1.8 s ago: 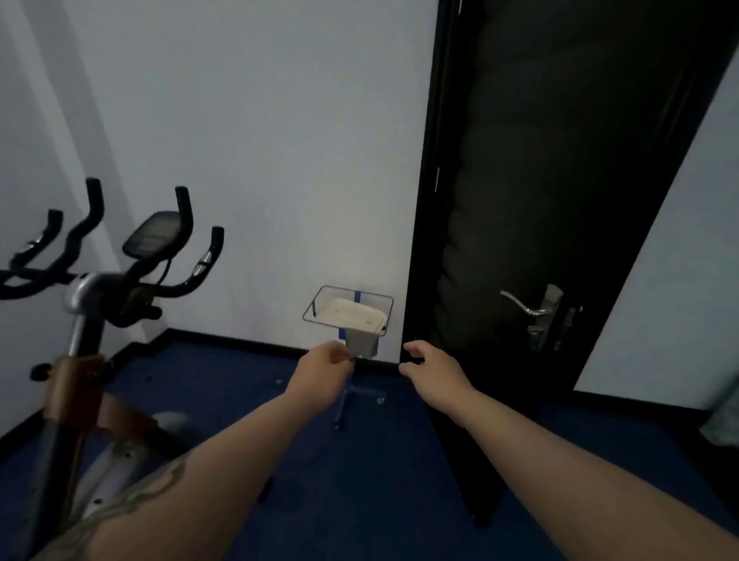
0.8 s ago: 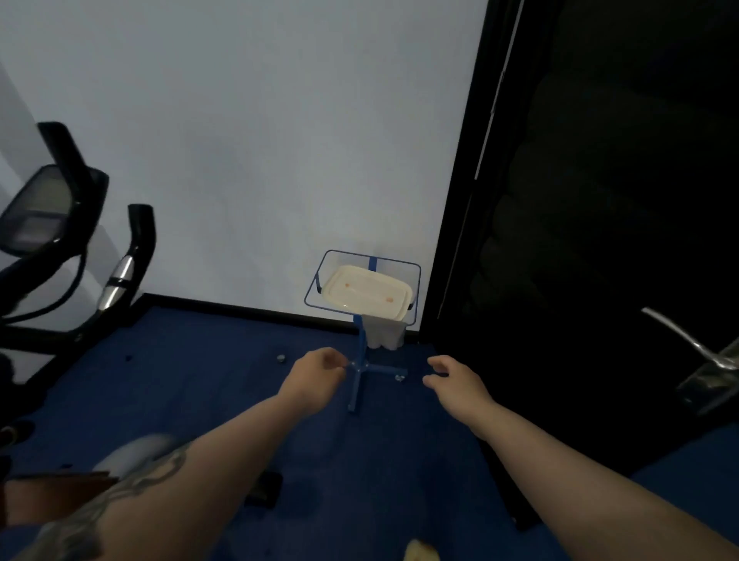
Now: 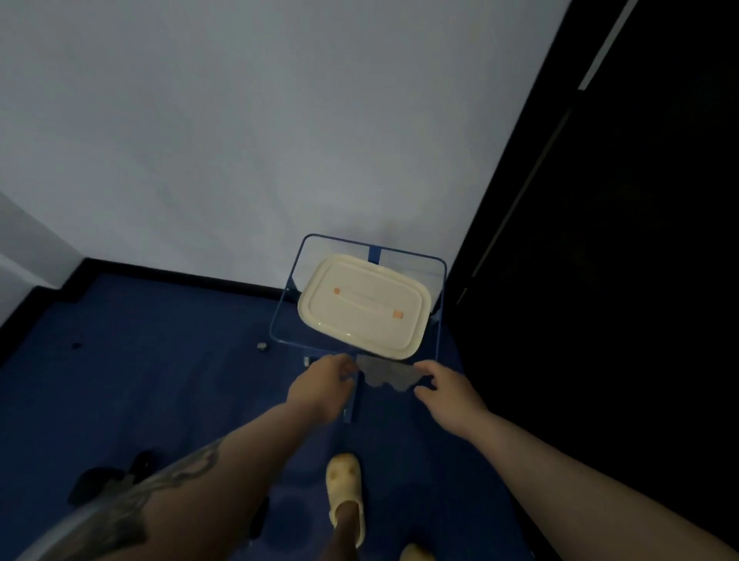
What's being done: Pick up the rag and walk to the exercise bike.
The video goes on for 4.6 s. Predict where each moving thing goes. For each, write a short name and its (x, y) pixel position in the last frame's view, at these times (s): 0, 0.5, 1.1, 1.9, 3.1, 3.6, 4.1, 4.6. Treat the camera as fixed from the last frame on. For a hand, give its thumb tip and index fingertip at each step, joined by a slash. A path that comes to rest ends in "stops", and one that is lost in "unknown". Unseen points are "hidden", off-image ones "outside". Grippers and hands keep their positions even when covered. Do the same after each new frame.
gray cloth rag: (389, 372) (389, 372) (388, 371) (344, 334) outside hidden hidden hidden
left hand: (346, 374)/(355, 364) (346, 352)/(355, 346) (353, 353)/(362, 346) (281, 350)/(286, 336) unknown
right hand: (415, 381)/(408, 366) (398, 365)/(395, 360) (407, 363)/(401, 366) (340, 321)/(349, 324) unknown

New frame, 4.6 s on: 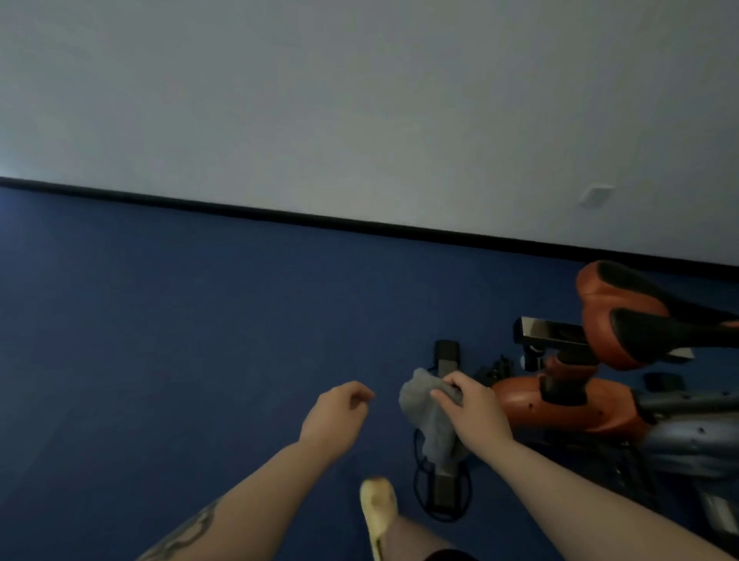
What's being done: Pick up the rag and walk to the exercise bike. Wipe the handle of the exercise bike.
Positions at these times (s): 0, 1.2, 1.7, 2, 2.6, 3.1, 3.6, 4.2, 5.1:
gray cloth rag: (428, 411) (500, 184) (627, 169) (731, 155) outside outside outside outside outside
left hand: (360, 401)/(373, 394) (468, 172)/(475, 175) (611, 152)/(619, 156) (725, 140)/(734, 146) outside outside outside outside outside
right hand: (431, 390)/(441, 398) (513, 180)/(510, 184) (645, 164)/(640, 168) outside outside outside outside outside outside

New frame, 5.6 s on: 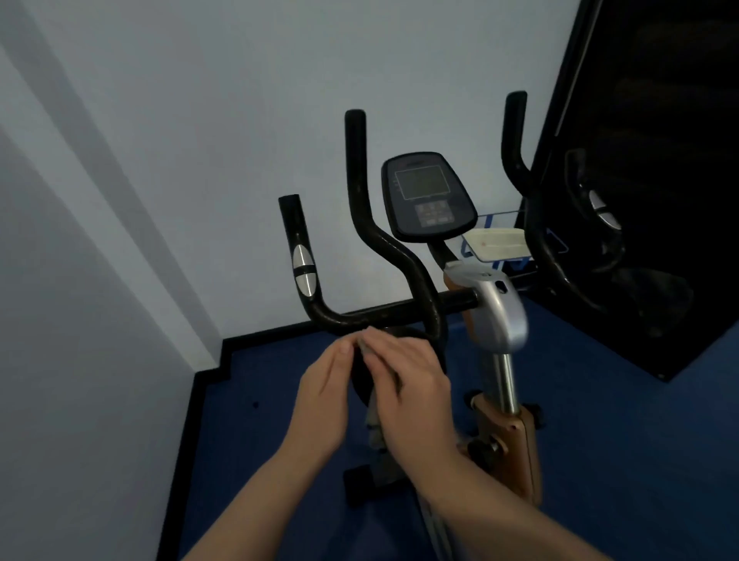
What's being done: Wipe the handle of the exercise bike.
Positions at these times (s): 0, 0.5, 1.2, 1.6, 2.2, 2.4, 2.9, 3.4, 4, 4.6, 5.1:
gray cloth rag: (374, 407) (374, 377) (415, 343) (407, 336) (405, 339) (417, 339) (411, 345) (413, 336) (390, 356) (398, 333) (411, 339)
left hand: (349, 346)/(374, 333) (357, 329)/(389, 320) (369, 332)/(388, 325) (367, 332)/(388, 324) (368, 334)/(389, 324) (367, 332)/(390, 327) (365, 333)/(389, 327) (363, 334)/(384, 327) (350, 335)/(381, 334) stops
right hand: (376, 362)/(370, 332) (370, 406)/(373, 354) (406, 339)/(394, 310) (400, 325)/(392, 296) (391, 316)/(383, 310) (406, 340)/(398, 312) (400, 310)/(395, 307) (403, 324)/(396, 311) (377, 312)/(385, 315) (401, 350)/(388, 331) (402, 343)/(398, 306)

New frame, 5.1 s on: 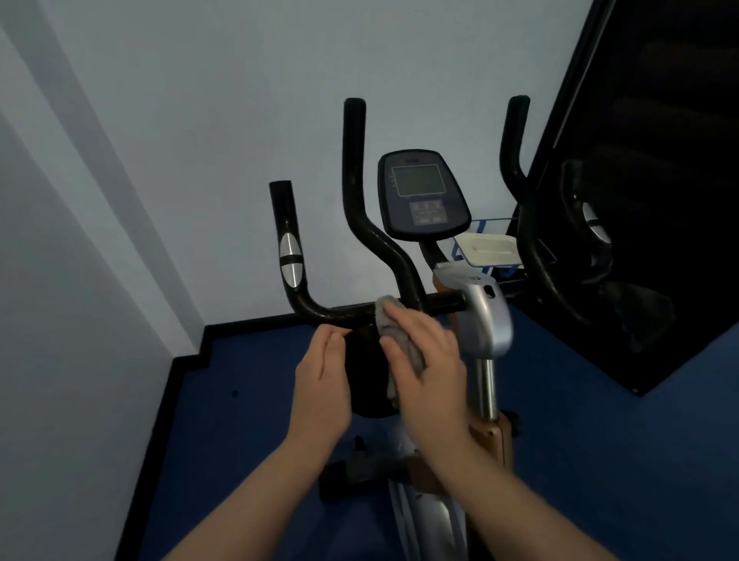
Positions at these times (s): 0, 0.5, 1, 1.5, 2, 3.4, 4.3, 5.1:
gray cloth rag: (395, 338) (414, 353) (417, 323) (415, 344) (425, 343) (348, 365) (430, 384) (420, 383)
left hand: (338, 331)/(365, 337) (346, 335)/(371, 337) (348, 335)/(373, 336) (347, 335)/(373, 337) (343, 332)/(373, 327) (317, 355)/(351, 341) (352, 348)/(367, 316) (353, 349)/(368, 316)
right hand: (385, 342)/(384, 303) (404, 356)/(426, 320) (416, 319)/(435, 297) (406, 347)/(425, 321) (407, 341)/(422, 314) (340, 380)/(342, 338) (437, 378)/(459, 350) (422, 374)/(435, 351)

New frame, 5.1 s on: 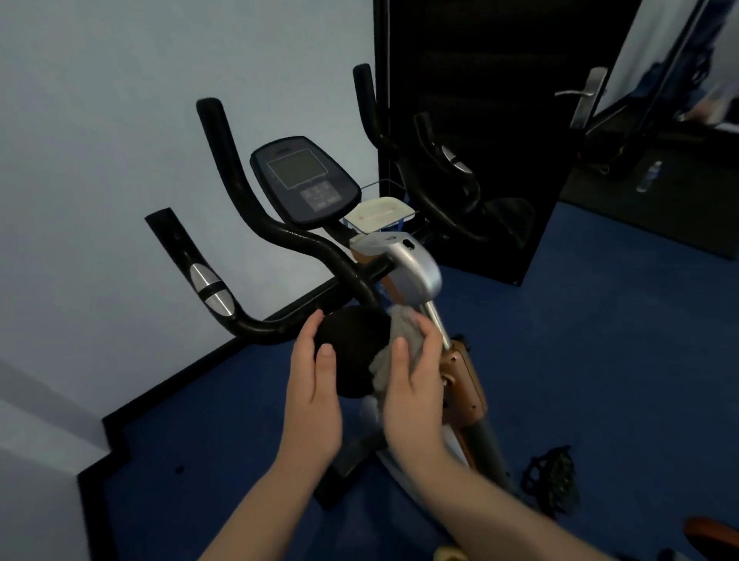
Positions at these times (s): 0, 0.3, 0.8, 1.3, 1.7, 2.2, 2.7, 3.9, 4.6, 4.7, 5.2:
gray cloth rag: (398, 344) (408, 293) (368, 275) (373, 282) (373, 286) (381, 295) (375, 283) (383, 296) (384, 291) (381, 291) (354, 275)
left hand: (326, 344)/(322, 309) (321, 325)/(332, 309) (321, 305)/(340, 311) (323, 307)/(338, 310) (322, 311)/(335, 308) (323, 312)/(335, 307) (325, 312)/(331, 306) (324, 309)/(333, 310) (323, 310)/(331, 327) (322, 313)/(332, 323) (323, 312)/(329, 320)
right hand: (395, 335)/(400, 310) (411, 295)/(403, 265) (364, 274)/(351, 252) (372, 296)/(354, 263) (375, 296)/(358, 262) (380, 294)/(369, 262) (377, 281)/(366, 252) (376, 299)/(373, 271) (374, 295)/(375, 272) (371, 291)/(371, 270) (348, 277)/(339, 254)

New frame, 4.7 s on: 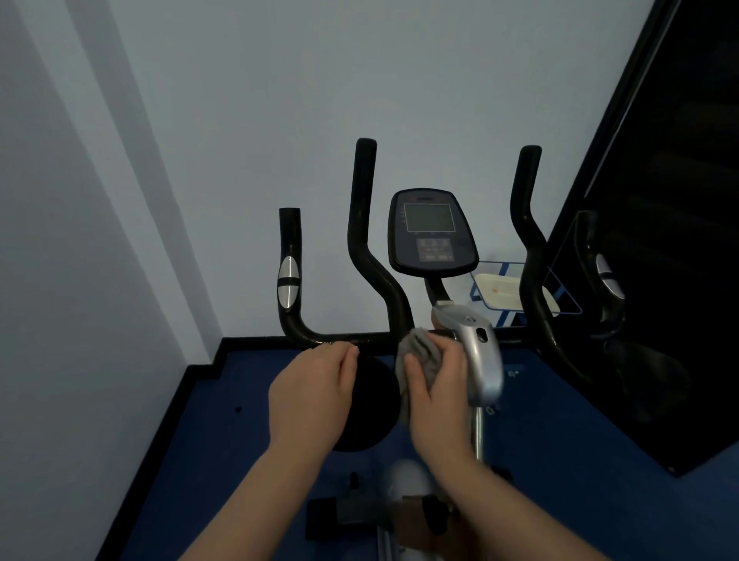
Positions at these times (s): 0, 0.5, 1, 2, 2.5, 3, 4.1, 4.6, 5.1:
gray cloth rag: (417, 361) (400, 331) (405, 353) (407, 356) (404, 322) (408, 336) (396, 322) (395, 298) (387, 292)
left hand: (348, 347)/(354, 361) (349, 347)/(354, 358) (347, 345)/(352, 363) (347, 344)/(350, 359) (348, 344)/(351, 363) (349, 345)/(352, 357) (380, 347)/(382, 357) (375, 345)/(361, 373) (374, 346)/(380, 355)
right hand: (408, 355)/(418, 335) (393, 329)/(397, 304) (391, 355)/(402, 339) (391, 358)/(400, 345) (392, 318)/(399, 303) (402, 329)/(405, 308) (387, 313)/(390, 301) (388, 285)/(393, 278) (381, 283)/(374, 263)

